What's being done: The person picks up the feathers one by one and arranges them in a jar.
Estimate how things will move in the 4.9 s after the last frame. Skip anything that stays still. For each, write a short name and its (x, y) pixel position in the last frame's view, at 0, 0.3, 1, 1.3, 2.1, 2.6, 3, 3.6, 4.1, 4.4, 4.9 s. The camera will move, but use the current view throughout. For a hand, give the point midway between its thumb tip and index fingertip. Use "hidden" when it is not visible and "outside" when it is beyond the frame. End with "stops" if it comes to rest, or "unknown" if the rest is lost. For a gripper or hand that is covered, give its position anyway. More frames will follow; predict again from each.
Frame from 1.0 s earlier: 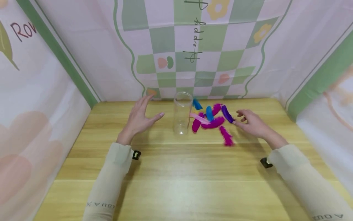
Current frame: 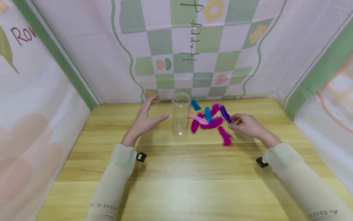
left hand: (171, 105) (172, 104) (174, 102) (175, 103) (179, 103) (183, 102) (185, 102) (186, 101) (188, 100) stops
right hand: (236, 123) (235, 124) (232, 125) (232, 125) (229, 127) (227, 127) stops

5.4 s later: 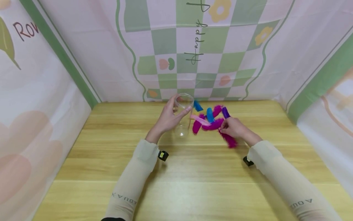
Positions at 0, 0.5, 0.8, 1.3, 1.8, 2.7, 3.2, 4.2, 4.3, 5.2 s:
fluffy magenta feather: (229, 139) (229, 139) (229, 140) (228, 140) (226, 139) (223, 136) (221, 135) (218, 131) (218, 131) (216, 128)
right hand: (228, 131) (228, 131) (228, 131) (229, 131) (229, 128) (229, 124) (228, 123) (226, 120) (226, 120) (226, 117)

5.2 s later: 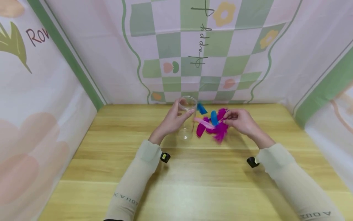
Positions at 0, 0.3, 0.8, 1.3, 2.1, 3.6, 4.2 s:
fluffy magenta feather: (221, 132) (220, 131) (219, 129) (219, 127) (219, 123) (220, 116) (219, 113)
right hand: (230, 120) (230, 119) (229, 117) (229, 116) (230, 111) (232, 105) (232, 102)

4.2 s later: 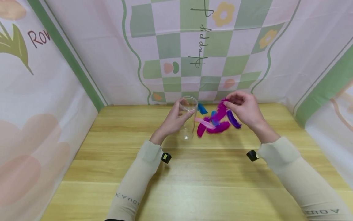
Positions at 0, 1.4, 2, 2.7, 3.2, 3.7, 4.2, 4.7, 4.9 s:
fluffy magenta feather: (220, 112) (219, 107) (217, 105) (214, 102) (211, 101) (209, 99) (207, 98) (205, 97) (205, 96)
right hand: (232, 102) (231, 96) (230, 94) (225, 92) (223, 90) (221, 89) (219, 88) stops

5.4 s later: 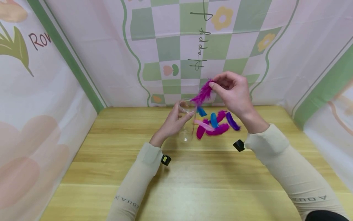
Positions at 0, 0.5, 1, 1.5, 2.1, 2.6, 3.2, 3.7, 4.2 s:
fluffy magenta feather: (204, 93) (199, 91) (195, 98) (191, 101) (190, 106) (189, 109) (188, 132) stops
right hand: (218, 83) (214, 82) (206, 89) (202, 95) (200, 100) (197, 102) (195, 103) (197, 104) (201, 104)

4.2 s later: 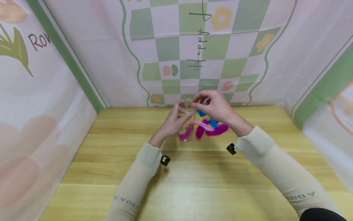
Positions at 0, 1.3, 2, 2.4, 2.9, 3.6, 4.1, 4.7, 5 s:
right hand: (200, 104) (208, 106) (213, 108) (215, 109) (216, 109) (218, 110) (218, 111) (220, 113) (221, 114)

